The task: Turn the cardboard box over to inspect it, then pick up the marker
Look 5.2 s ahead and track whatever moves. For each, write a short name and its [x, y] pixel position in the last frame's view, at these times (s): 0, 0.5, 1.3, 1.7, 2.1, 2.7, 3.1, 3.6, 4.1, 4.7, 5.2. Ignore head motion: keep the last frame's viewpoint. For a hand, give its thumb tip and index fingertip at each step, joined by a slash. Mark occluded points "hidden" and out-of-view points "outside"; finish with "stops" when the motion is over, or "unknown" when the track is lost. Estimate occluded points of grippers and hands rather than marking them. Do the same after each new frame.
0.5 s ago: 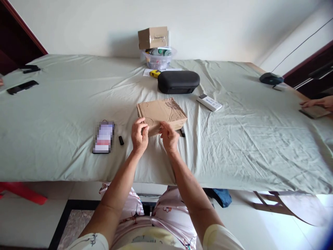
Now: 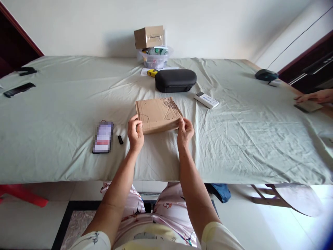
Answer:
left hand: [140, 123]/[140, 122] [140, 122]/[138, 121] [138, 123]/[138, 123] [151, 126]/[133, 121] [143, 123]/[132, 121] [134, 127]/[134, 123] [134, 130]/[136, 127] [133, 129]/[135, 127] [138, 129]/[137, 130] [140, 120]/[140, 109] [140, 120]/[141, 111]
right hand: [181, 118]/[180, 118] [177, 122]/[173, 123] [180, 121]/[178, 122] [164, 126]/[182, 120] [174, 123]/[181, 121] [176, 126]/[174, 122] [174, 131]/[171, 128] [171, 129]/[171, 126] [172, 122]/[174, 125] [172, 124]/[178, 119] [172, 126]/[176, 121]

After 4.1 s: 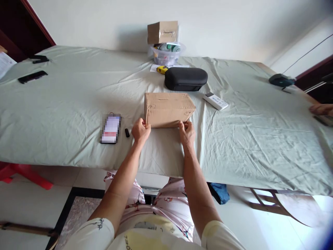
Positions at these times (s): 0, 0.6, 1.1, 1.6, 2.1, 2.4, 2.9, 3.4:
black marker pen: hidden hidden hidden hidden [189, 123] [204, 119] [166, 127] [176, 122]
left hand: [145, 124]/[145, 124] [150, 115]/[149, 104] [149, 114]/[150, 106] [151, 118]/[151, 109] [153, 119]/[146, 109] [155, 120]/[149, 117] [153, 123]/[150, 122] [151, 124]/[149, 123]
right hand: [180, 120]/[181, 123] [180, 121]/[186, 118] [179, 124]/[184, 120] [189, 128]/[188, 120] [192, 128]/[188, 122] [193, 123]/[198, 117] [164, 134]/[163, 131] [174, 129]/[172, 124]

